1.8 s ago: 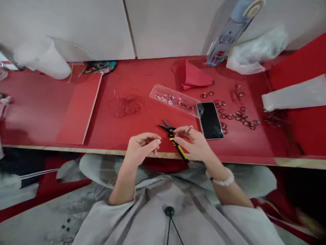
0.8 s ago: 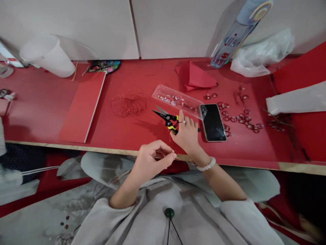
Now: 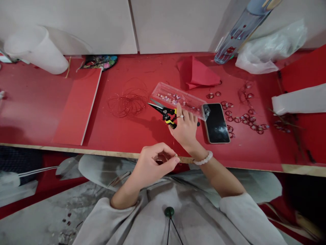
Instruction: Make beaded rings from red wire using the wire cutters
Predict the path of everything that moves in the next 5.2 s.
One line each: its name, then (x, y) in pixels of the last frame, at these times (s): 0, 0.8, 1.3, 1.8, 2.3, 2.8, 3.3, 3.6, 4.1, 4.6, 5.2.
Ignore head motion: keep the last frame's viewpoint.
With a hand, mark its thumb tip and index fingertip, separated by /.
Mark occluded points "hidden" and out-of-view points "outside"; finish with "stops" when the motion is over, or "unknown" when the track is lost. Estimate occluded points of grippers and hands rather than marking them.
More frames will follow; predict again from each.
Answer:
black and yellow wire cutters: (170, 116) (167, 117) (166, 115) (175, 131) stops
red wire ring with bead: (177, 157) (176, 151) (163, 135) (183, 134) (188, 133) (186, 134) (186, 136) (186, 137) (183, 134) (186, 135) (186, 138)
left hand: (179, 160)/(174, 162) (178, 155)/(175, 157) (164, 137)/(162, 138) (181, 138)/(180, 136) (190, 139)/(183, 138) (190, 134)/(180, 146) (189, 139)/(182, 148) (190, 140)/(182, 150) (194, 140)/(179, 146) (190, 132)/(178, 144) (186, 134)/(178, 147)
right hand: (171, 123)/(175, 104) (169, 123)/(169, 110) (168, 123)/(168, 109) (191, 128)/(180, 124) (192, 126)/(188, 130) (191, 129)/(191, 132) (192, 131)/(194, 139) (191, 131)/(191, 138) (183, 129)/(190, 135) (188, 135)/(189, 139) (189, 139)/(190, 147)

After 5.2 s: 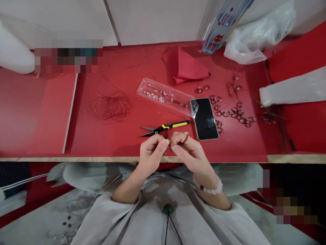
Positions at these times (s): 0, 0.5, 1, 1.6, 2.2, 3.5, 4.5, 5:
black and yellow wire cutters: (164, 131) (164, 131) (164, 131) (164, 131) (164, 131) outside outside outside
red wire ring with bead: (170, 143) (174, 147) (174, 159) (174, 179) (170, 197) hidden hidden hidden
left hand: (169, 140)/(163, 152) (178, 150)/(166, 158) (170, 163)/(170, 166) (173, 184)/(166, 177) (166, 209)/(170, 210) unknown
right hand: (172, 145)/(174, 152) (174, 146)/(179, 156) (176, 156)/(181, 169) (181, 186)/(183, 189) (175, 176)/(168, 177) (189, 223)/outside outside outside

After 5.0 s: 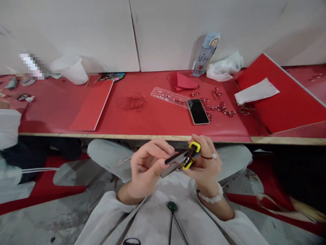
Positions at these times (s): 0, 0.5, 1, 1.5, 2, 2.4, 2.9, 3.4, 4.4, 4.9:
black and yellow wire cutters: (190, 157) (187, 157) (188, 158) (188, 159) (186, 159) (186, 161) (195, 159) (195, 160) (191, 161) (175, 122)
red wire ring with bead: (174, 161) (174, 162) (173, 162) (173, 162) (174, 159) (175, 161) (178, 169) (178, 171) (171, 161) (174, 156)
left hand: (165, 161)/(167, 167) (162, 164)/(164, 167) (164, 165)/(166, 168) (165, 166)/(167, 169) (168, 160)/(170, 163) (171, 160)/(169, 166) (171, 164)/(168, 171) (173, 167)/(170, 170) (165, 165)/(165, 166) unknown
right hand: (179, 155)/(189, 135) (176, 158)/(186, 137) (177, 160)/(188, 137) (178, 160)/(187, 138) (178, 160)/(181, 139) (180, 161)/(180, 142) (183, 157)/(197, 135) (186, 157)/(193, 137) (183, 166)/(186, 139) (173, 128)/(175, 118)

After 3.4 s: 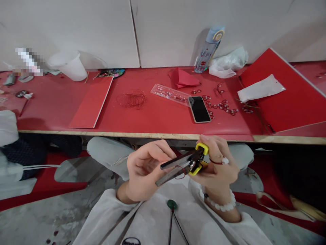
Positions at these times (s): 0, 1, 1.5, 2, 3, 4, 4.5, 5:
black and yellow wire cutters: (196, 160) (192, 161) (176, 120) (175, 117) (175, 117) (177, 119) (190, 142) (186, 155)
red wire ring with bead: (179, 172) (172, 162) (174, 156) (176, 151) (180, 153) (167, 165) (163, 161) (158, 154)
left hand: (173, 168)/(170, 172) (165, 166)/(165, 167) unknown
right hand: (187, 157)/(195, 136) (183, 165)/(187, 138) (173, 126)/(176, 116) (184, 126)/(175, 135) (182, 160)/(183, 158) (177, 129)/(182, 116) (187, 150)/(183, 128) (188, 165)/(181, 138)

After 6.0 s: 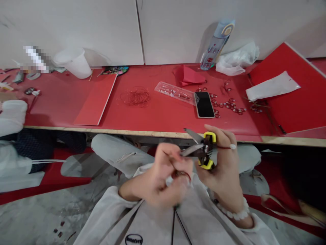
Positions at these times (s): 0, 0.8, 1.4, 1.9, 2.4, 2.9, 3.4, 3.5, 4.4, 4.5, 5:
black and yellow wire cutters: (206, 150) (198, 159) (196, 157) (196, 158) (198, 159) (218, 151) (204, 158) (203, 158) (200, 159) (203, 158) (199, 154)
red wire ring with bead: (183, 178) (173, 161) (167, 152) (171, 156) (170, 156) (176, 161) (177, 158) (177, 158) (173, 155) (172, 155) (169, 155)
left hand: (187, 184)/(183, 173) (167, 160)/(168, 158) (168, 152)/(168, 146) (173, 155)/(165, 142) (176, 155)/(161, 148) (185, 161)/(174, 146) (181, 157)/(172, 155) (179, 157)/(173, 155) (169, 155)/(173, 150) (171, 153)/(174, 153) (167, 154)/(170, 154)
right hand: (198, 161)/(201, 128) (197, 165)/(195, 133) (196, 163)/(195, 132) (196, 164)/(196, 133) (198, 166)/(198, 133) (207, 157)/(216, 126) (204, 164)/(203, 133) (204, 164)/(203, 133) (199, 165)/(197, 135) (199, 164)/(199, 134) (198, 164)/(198, 131)

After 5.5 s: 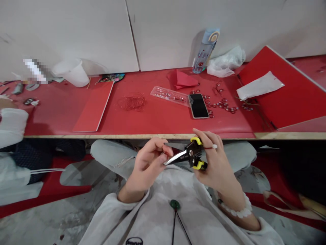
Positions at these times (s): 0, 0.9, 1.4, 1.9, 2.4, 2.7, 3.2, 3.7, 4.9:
black and yellow wire cutters: (195, 153) (202, 157) (202, 163) (209, 165) (228, 156) (194, 164) (186, 154) (182, 165) (185, 164)
red wire ring with bead: (165, 155) (164, 161) (166, 168) (171, 171) (170, 142) (163, 132) (163, 125) (163, 135) (173, 144)
left hand: (165, 155)/(167, 158) (169, 158)/(166, 174) (175, 166)/(159, 177) (188, 186)/(159, 176) (171, 138)/(171, 150) (166, 131)/(163, 133) (162, 121)/(164, 121) (163, 135)/(163, 134) (167, 143)/(170, 141)
right hand: (197, 163)/(191, 129) (203, 162)/(198, 129) (207, 168)/(201, 131) (211, 165)/(214, 130) (205, 166)/(204, 146) (182, 177)/(176, 161) (179, 168)/(171, 148) (175, 177)/(167, 157) (176, 176)/(173, 165)

